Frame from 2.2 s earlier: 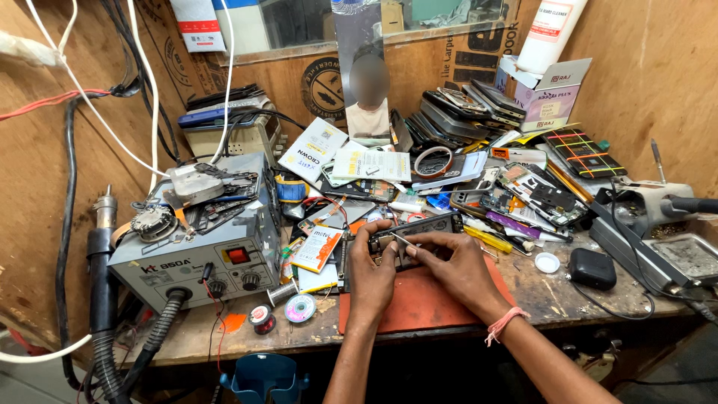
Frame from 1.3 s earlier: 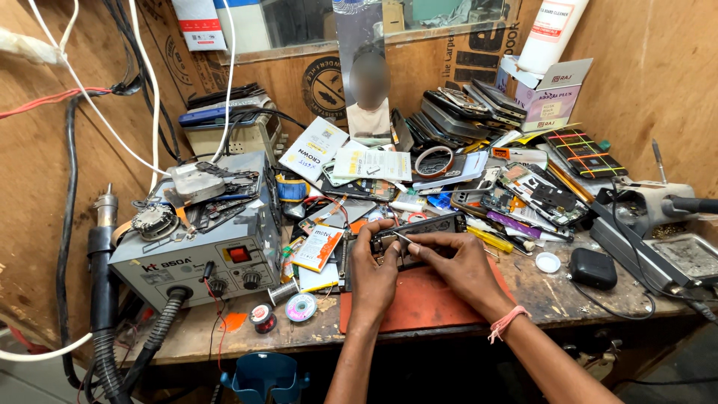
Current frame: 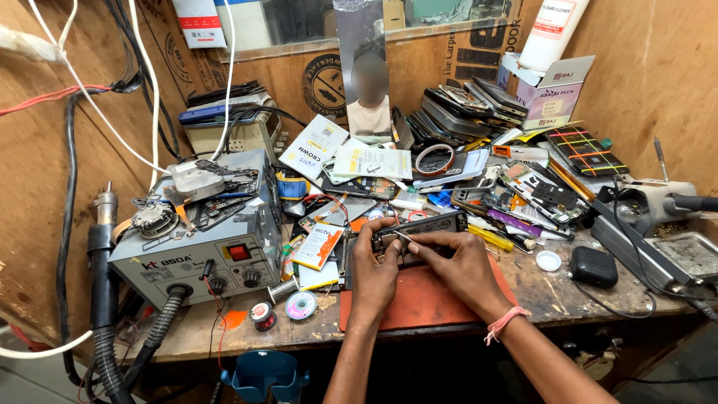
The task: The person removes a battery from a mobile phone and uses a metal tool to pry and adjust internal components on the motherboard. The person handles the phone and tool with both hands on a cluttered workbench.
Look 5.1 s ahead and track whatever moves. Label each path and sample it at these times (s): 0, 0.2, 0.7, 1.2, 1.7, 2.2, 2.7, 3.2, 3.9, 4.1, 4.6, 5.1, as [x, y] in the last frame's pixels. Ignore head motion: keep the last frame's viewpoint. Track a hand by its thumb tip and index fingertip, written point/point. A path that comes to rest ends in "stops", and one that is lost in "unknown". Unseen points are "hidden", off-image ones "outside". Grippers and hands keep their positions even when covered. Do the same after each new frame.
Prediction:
opened black smartphone chassis: [418, 236] [419, 235] [420, 235] [407, 232] [405, 209] [395, 220] [392, 227] [397, 227] [389, 227] stops
metal tweezers: [405, 238] [406, 239] [409, 237] [448, 228] [473, 212] [463, 204] [459, 224] [502, 220] [458, 230] [460, 230] [456, 239] [457, 241]
left hand: [397, 242]/[394, 222] [398, 243]/[394, 222] [400, 242]/[394, 222] [392, 237]/[380, 222] [386, 223]/[394, 211] [400, 230]/[398, 217] [386, 220]/[388, 214] [390, 223]/[382, 230] [390, 231]/[380, 225] stops
right hand: [414, 250]/[413, 237] [415, 248]/[406, 241] [419, 248]/[411, 240] [453, 232]/[444, 223] [471, 225]/[450, 223] [468, 220]/[453, 213] [458, 224]/[455, 219] [501, 210]/[482, 207] [441, 232]/[432, 227] [442, 234]/[433, 230] [435, 249]/[428, 240] [431, 251]/[426, 242]

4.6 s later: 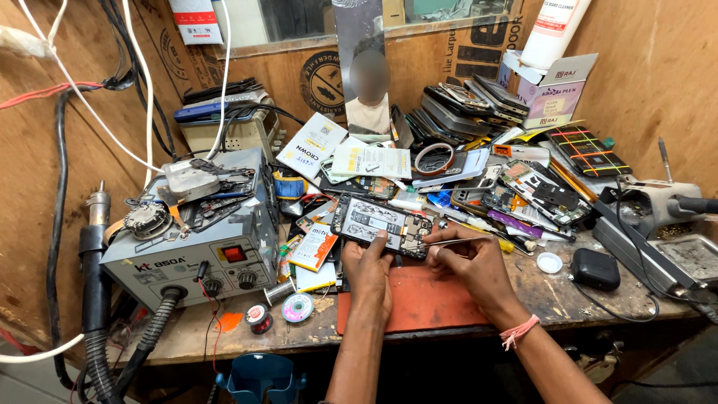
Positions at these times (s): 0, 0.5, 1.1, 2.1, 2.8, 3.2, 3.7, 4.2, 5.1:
opened black smartphone chassis: [384, 227] [384, 226] [386, 226] [386, 225] [388, 229] [384, 229] [384, 226] [397, 232] [407, 225]
metal tweezers: [455, 241] [457, 243] [453, 242] [451, 243] [457, 234] [474, 203] [453, 227] hidden hidden
left hand: [383, 231]/[376, 224] [384, 230]/[376, 230] [386, 231]/[379, 229] [386, 232]/[380, 225] [389, 233]/[381, 230] [360, 226]/[369, 222] [350, 223]/[363, 211] [366, 224]/[377, 227] [375, 238]/[394, 220]
right hand: [435, 251]/[427, 241] [431, 253]/[425, 244] [424, 255]/[420, 246] [420, 258]/[415, 251] [426, 249]/[421, 242] [462, 225]/[452, 246] [452, 236]/[454, 223] [441, 231]/[442, 216] [410, 262]/[429, 212]

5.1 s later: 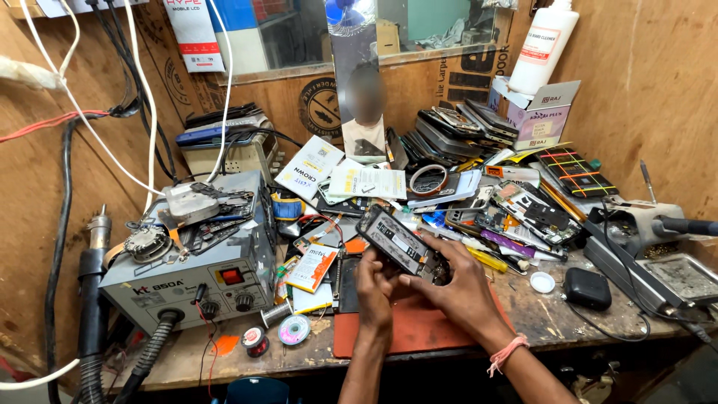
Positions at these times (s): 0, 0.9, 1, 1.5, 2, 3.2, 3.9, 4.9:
opened black smartphone chassis: [402, 246] [432, 222] [429, 225] [419, 240] [424, 235] stops
flat metal pry blade: hidden [375, 265] [375, 266] hidden hidden [379, 266] [390, 267] [384, 271]
left hand: [371, 259]/[389, 241] [382, 272]/[371, 253] [384, 272]/[372, 256] [383, 272]/[371, 251] [388, 272]/[377, 259] [379, 274]/[367, 269] [391, 272]/[371, 263] [361, 279]/[348, 260]
right hand: [405, 282]/[423, 232] [429, 251]/[442, 229] [424, 257]/[438, 233] [418, 266]/[439, 242] [424, 258]/[435, 242] stops

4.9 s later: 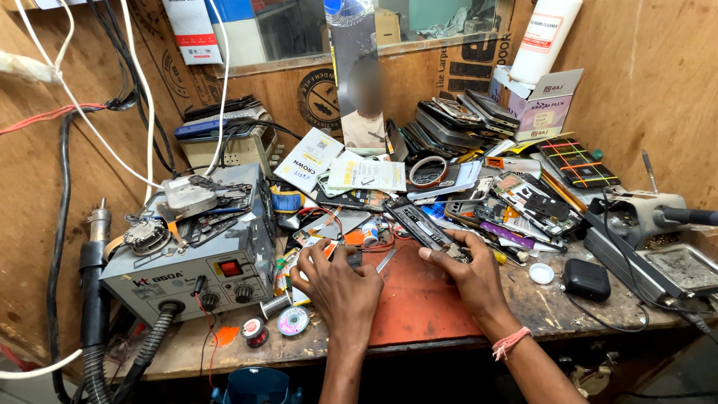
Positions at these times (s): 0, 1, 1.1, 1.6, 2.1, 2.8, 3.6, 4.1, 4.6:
opened black smartphone chassis: [426, 231] [414, 242] [411, 248] [409, 253] [411, 250] [413, 255] [417, 259] [415, 239] [418, 235]
left hand: [358, 272]/[346, 254] [323, 255]/[307, 237] [326, 262]/[298, 240] [356, 253]/[350, 230] [372, 253]/[361, 234] [374, 254]/[361, 231] [393, 254]/[392, 235] [383, 247]/[382, 235] [388, 247]/[382, 238]
right hand: [426, 252]/[438, 238] [414, 271]/[435, 240] [415, 280]/[433, 241] [422, 289]/[428, 238] [423, 289]/[429, 226] [459, 257]/[450, 225] [454, 256]/[449, 221] [447, 253]/[447, 226] [431, 250]/[424, 244]

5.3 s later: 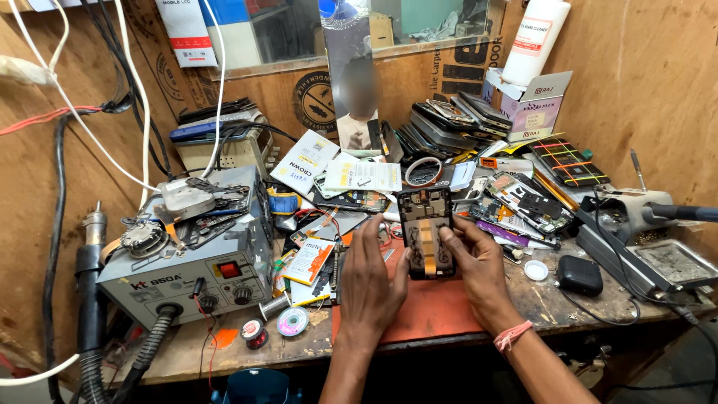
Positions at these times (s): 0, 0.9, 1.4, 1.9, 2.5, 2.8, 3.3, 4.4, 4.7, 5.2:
opened black smartphone chassis: [426, 233] [424, 232] [386, 222] [347, 225] [358, 229] [362, 227] [370, 229] [401, 233] stops
flat metal pry blade: [388, 255] [388, 255] [388, 255] [388, 255] [376, 278] [385, 280] [395, 283] [452, 202] [449, 190] [439, 186]
left hand: [406, 255]/[375, 215] [424, 220]/[398, 181] [371, 218]/[369, 220] [324, 230]/[322, 226] [333, 228]/[333, 223] [336, 225]/[337, 222] [342, 223]/[344, 220] [405, 237]/[388, 217] stops
right hand: [444, 232]/[439, 217] [442, 234]/[433, 221] [512, 222]/[492, 214] [411, 263]/[410, 257] [401, 277]/[393, 271] [402, 281]/[415, 271] [411, 284]/[418, 278] [451, 210]/[449, 204] [448, 199]/[446, 193] [439, 194]/[440, 194]

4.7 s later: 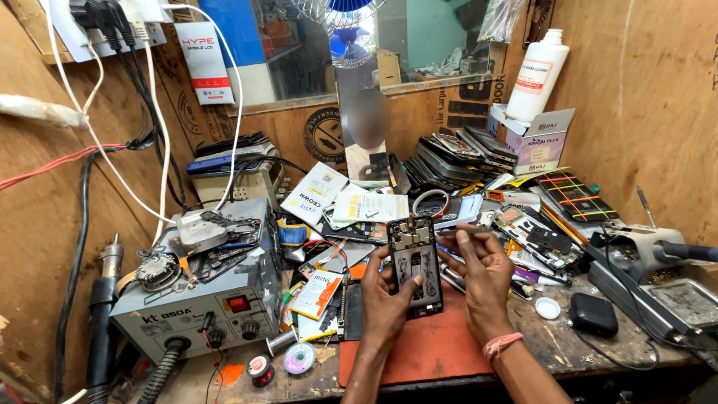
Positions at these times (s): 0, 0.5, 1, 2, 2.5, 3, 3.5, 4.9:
flat metal pry blade: [462, 230] [454, 227] [461, 232] [465, 225] [461, 224] [459, 228] [453, 229] [446, 305]
left hand: [421, 277]/[401, 248] [419, 276]/[401, 249] [423, 277]/[413, 252] [424, 279]/[411, 247] [421, 277]/[412, 252] [423, 279]/[412, 249] [421, 280]/[412, 254] [421, 279]/[414, 255]
right hand: [461, 236]/[458, 230] [452, 231]/[452, 231] [451, 235]/[458, 238] [462, 226]/[462, 226] [457, 227]/[455, 224] [452, 232]/[452, 229] [452, 232]/[450, 230] [453, 263]/[452, 250]

